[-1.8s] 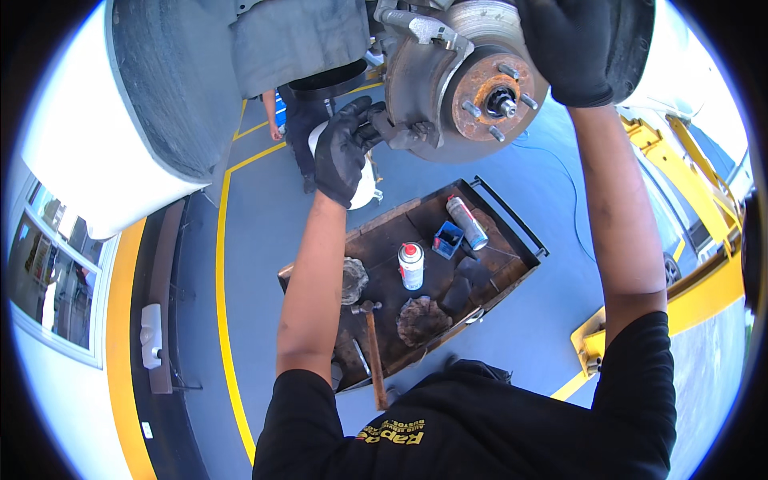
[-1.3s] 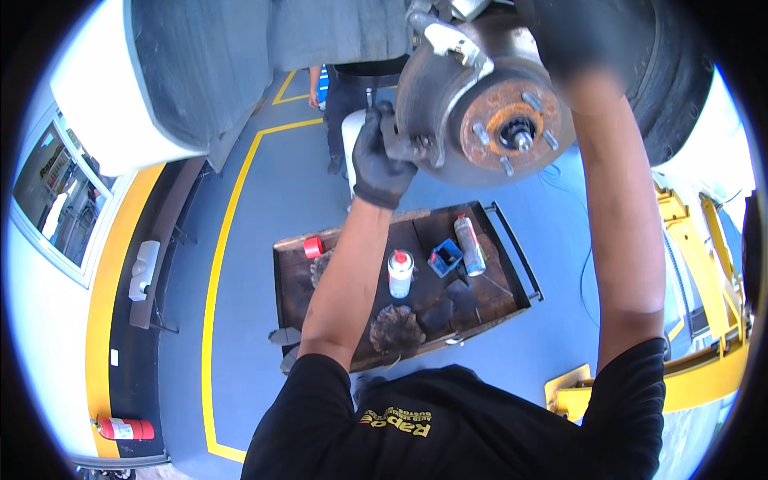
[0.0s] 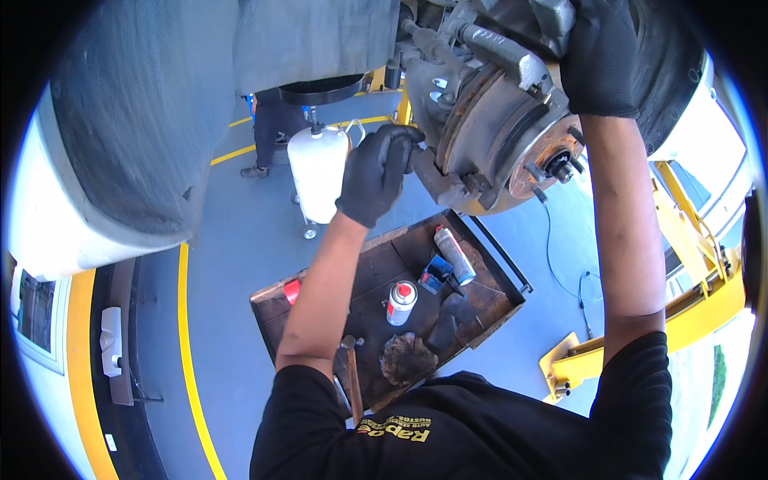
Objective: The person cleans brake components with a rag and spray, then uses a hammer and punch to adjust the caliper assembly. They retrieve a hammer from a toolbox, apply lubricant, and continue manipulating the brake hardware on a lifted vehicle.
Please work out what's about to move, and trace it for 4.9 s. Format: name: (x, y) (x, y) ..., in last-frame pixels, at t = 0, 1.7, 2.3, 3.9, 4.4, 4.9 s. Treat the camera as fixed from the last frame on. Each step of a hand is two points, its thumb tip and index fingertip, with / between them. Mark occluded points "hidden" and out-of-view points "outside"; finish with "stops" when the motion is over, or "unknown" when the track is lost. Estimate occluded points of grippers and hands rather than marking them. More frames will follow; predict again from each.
grey metal brake caliper: (550, 17) (543, 38) (550, 35) hidden hidden outside
left hand: (403, 137)/(415, 134) (374, 75)/(449, 69) (395, 161)/(415, 141) (390, 151)/(408, 137) (387, 135)/(403, 131) (392, 139)/(408, 127)

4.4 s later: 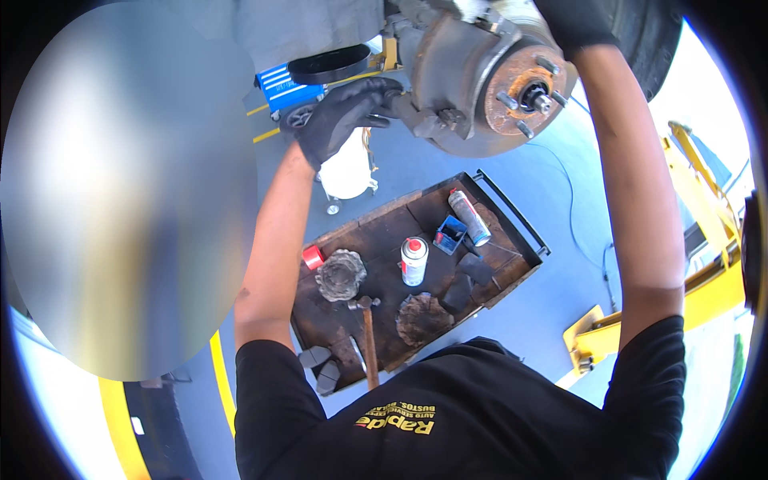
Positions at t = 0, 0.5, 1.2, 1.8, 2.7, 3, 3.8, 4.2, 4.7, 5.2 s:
left hand: (375, 90)/(393, 87) (386, 97)/(399, 85) (387, 97)/(402, 85) (390, 113)/(407, 97) (389, 113)/(395, 97) (394, 112)/(402, 96) (383, 103)/(400, 87) (383, 103)/(400, 87) (403, 113)/(402, 99) (396, 118)/(403, 102)

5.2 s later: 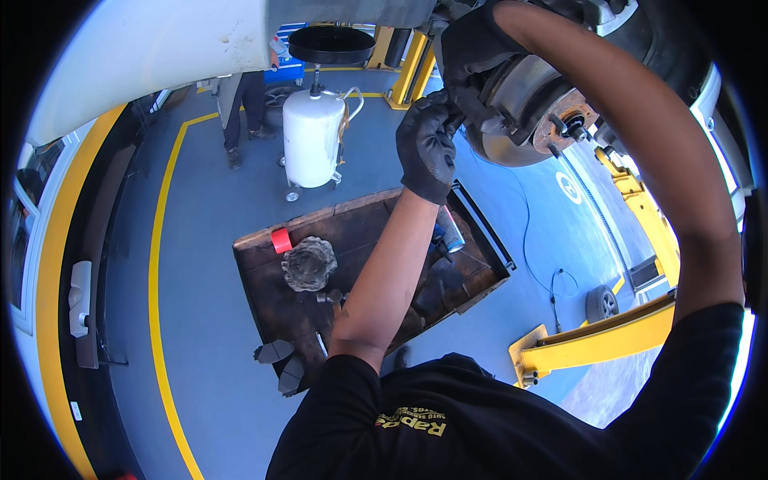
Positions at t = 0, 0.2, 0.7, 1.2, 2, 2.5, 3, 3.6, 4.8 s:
grey metal brake caliper: (606, 12) (606, 12) (606, 12) (606, 12) (606, 12) hidden hidden hidden outside
small black rubber slide pin boot: hidden hidden hidden hidden hidden (442, 91) (446, 90) (447, 76) (446, 93)
left hand: (434, 108)/(444, 95) (436, 106)/(447, 93) (439, 102)/(453, 87) (449, 92)/(464, 79) (435, 91)/(460, 80) (427, 97)/(443, 87) (422, 104)/(442, 83) (426, 85)/(440, 74) outside/(503, 1)
right hand: (463, 81)/(462, 74) (469, 92)/(469, 80) (473, 91)/(480, 85) (478, 92)/(473, 90) (502, 86)/(488, 75) (520, 96)/(518, 77) (506, 91)/(507, 80) (505, 89)/(504, 79) outside

